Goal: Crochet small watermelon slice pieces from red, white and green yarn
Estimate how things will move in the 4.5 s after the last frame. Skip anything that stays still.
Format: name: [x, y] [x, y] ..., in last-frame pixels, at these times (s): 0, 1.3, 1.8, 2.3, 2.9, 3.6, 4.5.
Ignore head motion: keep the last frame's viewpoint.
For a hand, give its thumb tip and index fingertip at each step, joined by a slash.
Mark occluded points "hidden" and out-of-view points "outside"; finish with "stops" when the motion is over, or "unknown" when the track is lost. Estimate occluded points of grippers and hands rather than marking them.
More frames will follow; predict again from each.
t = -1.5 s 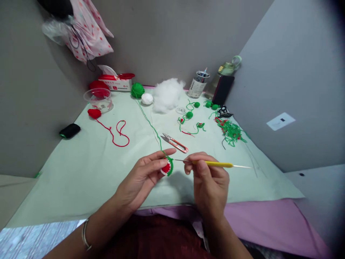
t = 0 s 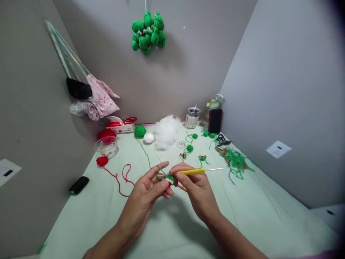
yellow-handled crochet hook: [192, 171] [180, 164] [176, 151] [177, 149] [180, 151] [171, 186] [179, 184]
crocheted watermelon piece in progress: [169, 180] [163, 175] [159, 166] [159, 163] [162, 168] [160, 165] [159, 167]
green working yarn strand: [150, 165] [147, 163] [146, 153] [145, 152] [145, 156] [146, 154] [145, 153]
left hand: [171, 178]/[169, 162] [161, 168]/[162, 164] [158, 157]/[159, 154] [159, 159]/[161, 153] [162, 163]/[165, 157] [161, 162]/[160, 154] [161, 157]/[162, 151]
right hand: [177, 173]/[171, 174] [169, 165]/[166, 166] [168, 151]/[164, 155] [171, 148]/[168, 156] [174, 151]/[170, 158] [163, 172]/[156, 168] [167, 173]/[158, 164]

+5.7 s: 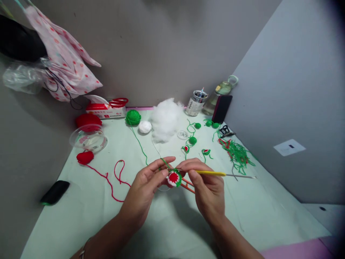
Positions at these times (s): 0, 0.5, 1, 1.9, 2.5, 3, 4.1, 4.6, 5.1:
yellow-handled crochet hook: [209, 173] [192, 212] [206, 183] [201, 170] [198, 170] [197, 167] [184, 196] [177, 210] [150, 197]
crocheted watermelon piece in progress: [174, 178] [176, 176] [178, 183] [176, 178] [177, 177] [178, 177] hidden [175, 175] [166, 177]
green working yarn strand: [147, 161] [148, 163] [148, 163] [148, 163] [146, 154] [146, 153] [134, 154] [147, 161] [142, 161]
left hand: [172, 167]/[175, 159] [178, 173]/[179, 159] [180, 175]/[178, 158] [180, 176]/[178, 160] [174, 172]/[161, 148] [167, 168]/[165, 152] [163, 170]/[167, 166] [169, 174]/[168, 184] [165, 171]/[159, 179]
right hand: [189, 169]/[180, 172] [180, 181]/[169, 176] [182, 174]/[173, 172] [185, 169]/[179, 170] [177, 169]/[179, 167] [178, 168]/[179, 166] [174, 183]/[161, 177] [173, 191]/[161, 182] [167, 180]/[167, 162]

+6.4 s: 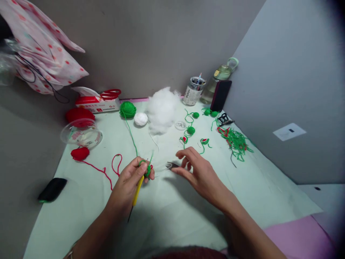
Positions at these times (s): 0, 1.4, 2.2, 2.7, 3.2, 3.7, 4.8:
yellow-handled crochet hook: [138, 190] [141, 191] [143, 193] [142, 193] [144, 194] [144, 196] [156, 184]
crocheted watermelon piece in progress: [148, 170] [152, 171] [156, 176] [156, 177] [158, 178] [159, 182] [161, 161]
red thread snips: [177, 166] [167, 169] [169, 171] [170, 173] [169, 174] [169, 177] [182, 184]
green working yarn strand: [136, 150] [138, 151] [141, 155] [141, 156] [142, 156] [143, 158] [144, 147]
left hand: [151, 161]/[147, 170] [155, 163]/[151, 173] [159, 165]/[156, 176] [157, 166]/[156, 176] [159, 167]/[156, 178] [161, 170]/[159, 181] [159, 153]/[159, 155]
right hand: [174, 168]/[175, 161] [168, 170]/[163, 174] [169, 170]/[166, 179] [172, 172]/[167, 180] [169, 173]/[167, 181] [170, 176]/[168, 183] [171, 180]/[160, 179]

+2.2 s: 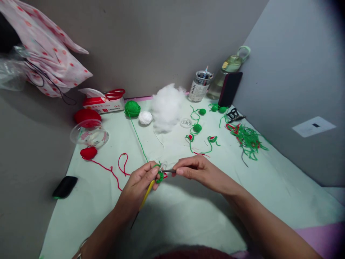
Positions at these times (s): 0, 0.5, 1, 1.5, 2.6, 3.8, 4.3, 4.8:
yellow-handled crochet hook: [147, 194] [147, 193] [148, 194] [149, 197] [161, 184] [202, 155] [199, 162] [207, 152]
crocheted watermelon piece in progress: [161, 176] [160, 177] [163, 178] [164, 182] [165, 161] [179, 159] [177, 164] [187, 163]
red thread snips: [174, 171] [175, 173] [174, 175] [174, 178] [188, 185] stops
green working yarn strand: [145, 155] [145, 155] [146, 156] [147, 158] [148, 147] [153, 150] stops
left hand: [164, 165]/[160, 176] [162, 166]/[161, 176] [163, 167]/[161, 178] [165, 170]/[164, 181] [163, 153]/[163, 155] [181, 160]/[177, 155] [179, 158]/[170, 159] [184, 165]/[176, 159]
right hand: [174, 171]/[172, 179] [177, 172]/[172, 180] [174, 174]/[172, 182] [175, 177]/[174, 184] [176, 182]/[164, 180] [183, 155]/[181, 153] [177, 164]/[177, 159] [187, 157]/[193, 155]

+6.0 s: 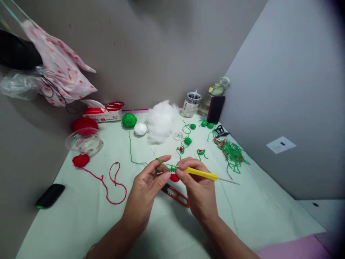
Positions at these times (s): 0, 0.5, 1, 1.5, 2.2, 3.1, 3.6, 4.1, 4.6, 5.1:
yellow-handled crochet hook: [201, 173] [194, 180] [193, 170] [200, 176] [192, 179] [190, 183] [192, 174] [198, 175] [191, 175] [192, 174]
crocheted watermelon piece in progress: [175, 175] [167, 176] [166, 178] [162, 179] [158, 174] [163, 177] stops
green working yarn strand: [142, 163] [136, 167] [137, 169] [136, 169] [135, 166] [136, 167] [138, 167] [137, 167] [139, 168] [140, 167]
left hand: [170, 170]/[169, 156] [166, 174]/[163, 157] [166, 176]/[166, 162] [165, 176]/[165, 163] [161, 171]/[159, 160] [165, 174]/[163, 159] [167, 173]/[167, 161] stops
right hand: [177, 169]/[181, 168] [175, 172]/[170, 170] [177, 170]/[174, 168] [183, 173]/[174, 177] [176, 175]/[169, 178] [170, 179]/[159, 174] [174, 170]/[167, 171] [181, 175]/[170, 175] [175, 172]/[167, 174] [177, 170]/[169, 172]

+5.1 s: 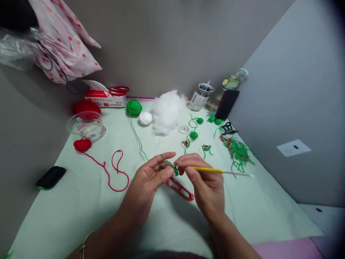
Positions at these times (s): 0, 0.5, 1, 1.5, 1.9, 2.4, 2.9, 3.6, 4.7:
yellow-handled crochet hook: [207, 170] [210, 162] [215, 166] [214, 161] [206, 158] [188, 202] [195, 189] [206, 157] [207, 164]
right hand: [189, 164]/[180, 166] [196, 162]/[185, 164] [195, 165]/[185, 166] [195, 161]/[187, 162] [195, 157]/[186, 161] [179, 176]/[169, 171] [178, 173]/[169, 168] [195, 158]/[185, 163] [191, 162]/[181, 164]

